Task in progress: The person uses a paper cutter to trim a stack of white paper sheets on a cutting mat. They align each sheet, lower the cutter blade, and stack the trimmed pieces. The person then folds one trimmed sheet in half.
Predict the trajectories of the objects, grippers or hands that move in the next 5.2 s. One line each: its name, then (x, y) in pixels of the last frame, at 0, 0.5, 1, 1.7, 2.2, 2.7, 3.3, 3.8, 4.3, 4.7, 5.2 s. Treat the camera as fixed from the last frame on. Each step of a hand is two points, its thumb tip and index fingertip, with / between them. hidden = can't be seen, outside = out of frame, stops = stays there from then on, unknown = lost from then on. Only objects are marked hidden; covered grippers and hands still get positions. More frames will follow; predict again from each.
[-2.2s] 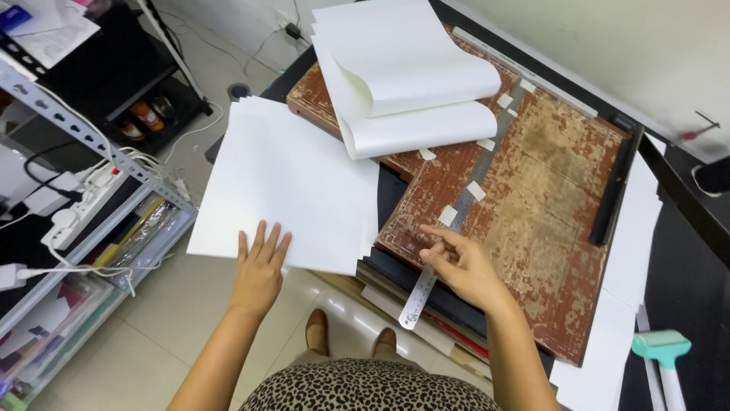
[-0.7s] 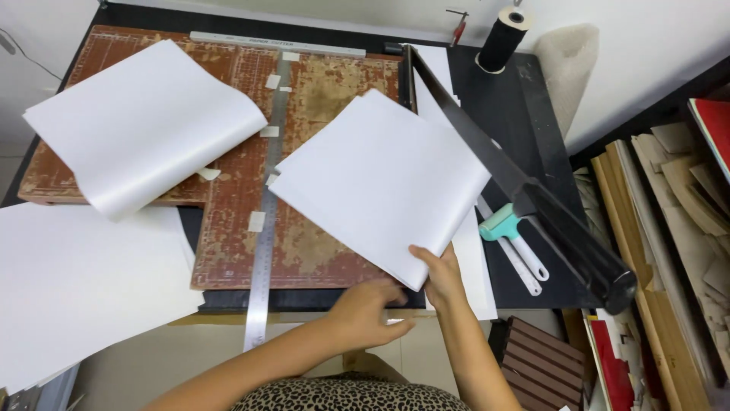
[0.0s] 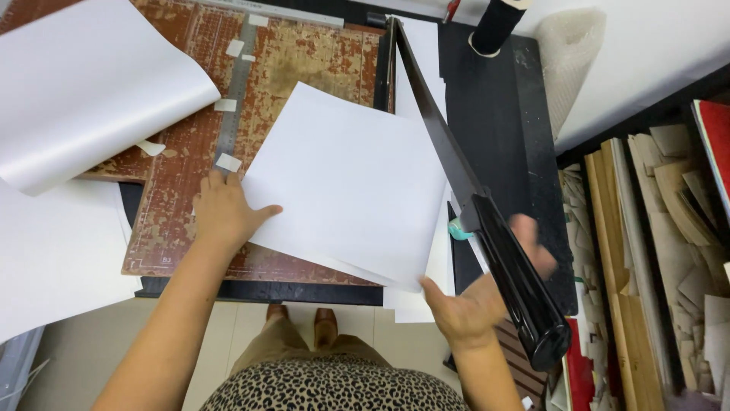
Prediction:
folded white paper sheets: (348, 183) (354, 180) (351, 179) (355, 200) (364, 194) (355, 197) (352, 197) (353, 198) (351, 200) (352, 202) (347, 192)
black paper cutter blade arm: (473, 200) (434, 78) outside stops
left hand: (279, 207)/(236, 175) (274, 213)/(244, 179) (274, 217)/(245, 183) (274, 195)/(257, 179) (273, 200)/(263, 210) (284, 180)/(276, 161) (296, 184)/(281, 159) (298, 183)/(282, 160) (294, 177)/(280, 151) (295, 180)/(281, 152) (282, 171)/(275, 141)

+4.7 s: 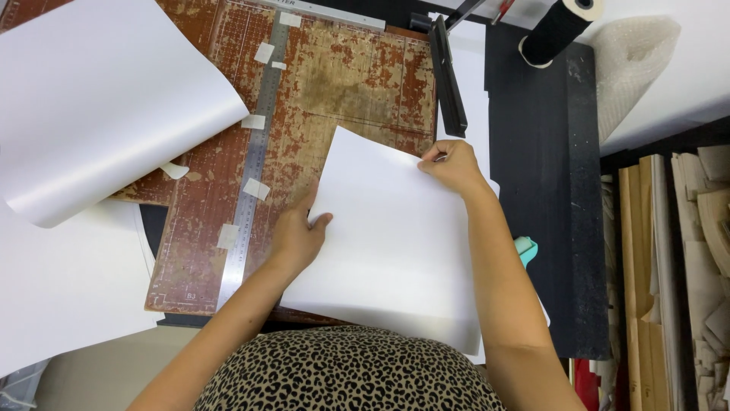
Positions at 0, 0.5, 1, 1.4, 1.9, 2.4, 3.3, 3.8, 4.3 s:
folded white paper sheets: (386, 240) (380, 226) (367, 189) (352, 157) (360, 157) stops
left hand: (329, 217)/(315, 184) (313, 202)/(307, 168) (290, 167)/(292, 136) (315, 151)/(298, 123) (329, 154)/(300, 120) (332, 156)/(301, 122) (362, 184)/(353, 144) (363, 183)/(353, 145) (368, 183)/(359, 142)
right hand: (422, 166)/(423, 159) (397, 155)/(400, 135) (356, 107)/(346, 92) (342, 83)/(332, 75) (338, 81)/(329, 72) (350, 164)/(354, 134) (711, 22)/(687, 9) unknown

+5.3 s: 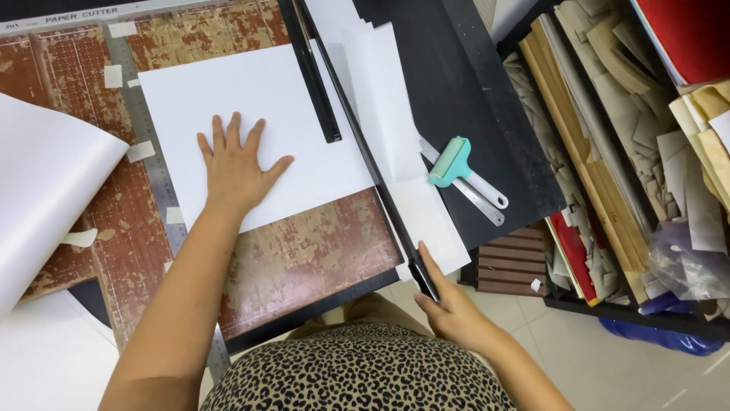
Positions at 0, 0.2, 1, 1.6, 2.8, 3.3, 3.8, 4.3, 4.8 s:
folded white paper sheets: (257, 135) (257, 135) (274, 173) (162, 308) outside hidden hidden hidden hidden
folded white paper sheets: (46, 183) (46, 183) (46, 183) (46, 183) outside (197, 241) (250, 191) (280, 181) (235, 198)
black paper cutter blade arm: (376, 183) (468, 167) outside stops
left hand: (290, 156)/(261, 121) (288, 156)/(259, 124) (331, 242)/(284, 190) (183, 365)/(182, 369) outside (49, 371)/(34, 376) (104, 281)/(92, 278) (147, 273)/(126, 272) (103, 274)/(84, 265)
right hand: (417, 298)/(425, 241) (575, 183)/(507, 223) outside (403, 141)/(406, 95) outside/(73, 197) (276, 234)/(261, 179) (370, 204)/(371, 151) (360, 214)/(366, 170) (328, 215)/(352, 154)

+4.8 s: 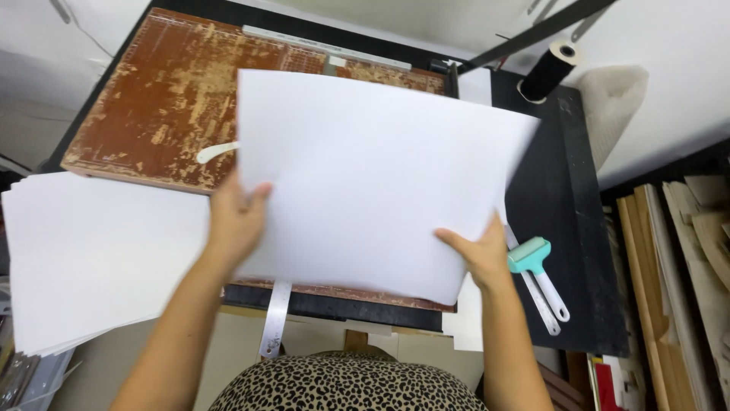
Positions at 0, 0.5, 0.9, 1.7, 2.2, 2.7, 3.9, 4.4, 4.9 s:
folded white paper sheets: (374, 185) (388, 210) (407, 159) (400, 152) (406, 151) (406, 150) (396, 148) (411, 204) (433, 219)
black paper cutter blade arm: (542, 31) (542, 31) (542, 31) (542, 31) (536, 32) (634, 138) hidden (512, 40) (480, 43)
stack of white paper sheets: (105, 260) (105, 260) (105, 260) (105, 260) (105, 260) (105, 260) (105, 260) (105, 260) (157, 239)
left hand: (273, 187)/(262, 177) (321, 190)/(305, 162) (346, 142)/(347, 118) (390, 135)/(360, 115) (402, 145)/(361, 110) (408, 148)/(362, 108) (400, 163)/(388, 139) (412, 311)/(422, 245) (123, 251)/(97, 232)
right hand: (429, 232)/(466, 198) (444, 228)/(461, 206) (459, 173)/(474, 156) (460, 168)/(474, 151) outside outside (729, 362)/outside (582, 141)/(587, 88) (398, 311)/(402, 247)

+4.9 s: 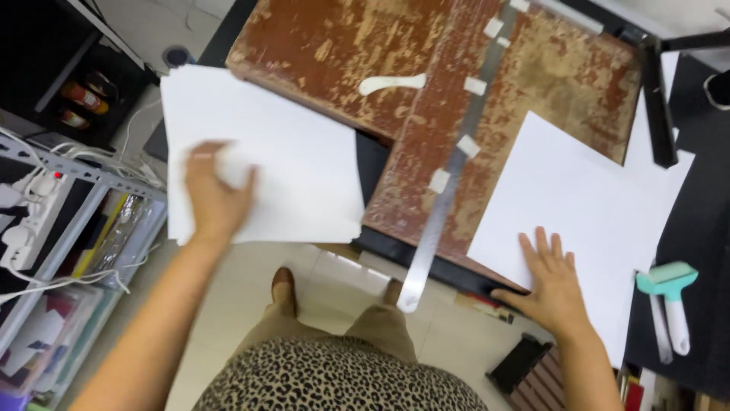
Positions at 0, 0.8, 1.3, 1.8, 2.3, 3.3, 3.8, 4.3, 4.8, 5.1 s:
folded white paper sheets: (565, 217) (493, 171) (496, 155) stops
stack of white paper sheets: (262, 160) (160, 158) (212, 6) (337, 11) outside outside stops
white plastic paper folder: (392, 82) (392, 82) (365, 83) (301, 139) (306, 147) stops
single white paper sheet: hidden hidden hidden hidden hidden (328, 9) (325, 6) outside outside (503, 123)
left hand: (258, 172)/(239, 148) (119, 182)/(109, 164) (134, 24)/outside (265, 24)/(263, 9) (319, 86)/(326, 51) (356, 108)/(359, 89) (364, 117)/(364, 89) (361, 113)/(365, 64) (343, 108)/(344, 32) (358, 118)/(370, 79)
right hand: (498, 298)/(523, 238) (435, 238)/(441, 206) (373, 93)/(374, 87) (310, 156)/(312, 145) (395, 166)/(415, 153) (413, 109)/(409, 103) (403, 114)/(407, 103) (404, 77)/(405, 85) (403, 125)/(400, 133) (541, 225)/(546, 224)

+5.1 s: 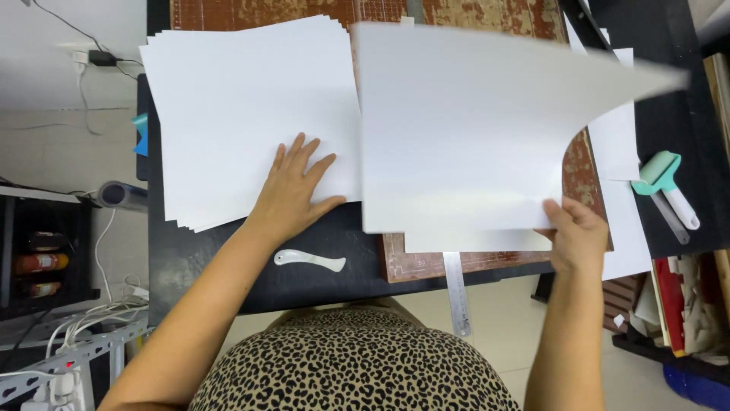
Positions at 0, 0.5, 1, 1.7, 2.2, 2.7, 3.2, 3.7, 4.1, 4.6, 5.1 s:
single white paper sheet: (473, 131) (475, 166) (472, 173) hidden hidden hidden hidden hidden hidden hidden hidden
single white paper sheet: (257, 120) (257, 120) (258, 125) (421, 160) (475, 163) (479, 170) (479, 170) hidden hidden hidden hidden
single white paper sheet: hidden hidden hidden (254, 119) (254, 119) (255, 114) (274, 87) (465, 163) (475, 162) (487, 175) (487, 175)
single white paper sheet: hidden hidden hidden hidden hidden hidden hidden (258, 118) (258, 118) (258, 117) (147, 97)
left hand: (340, 197)/(331, 156) (347, 194)/(337, 163) (195, 141)/(211, 160) (349, 229)/(344, 205) (333, 197)/(319, 165) (220, 114)/(221, 122) (226, 166)/(234, 168) (329, 200)/(324, 165) (326, 202)/(313, 168) (292, 161)/(298, 154) (22, 122)/outside
right hand: (549, 201)/(552, 196) (556, 218)/(562, 212) (389, 163)/(380, 156) (496, 171)/(505, 148) (545, 160)/(567, 140) (457, 154)/(464, 133) (428, 145)/(397, 142) (521, 177)/(540, 154) (530, 175)/(571, 138) (409, 157)/(417, 135) (370, 180)/(389, 129)

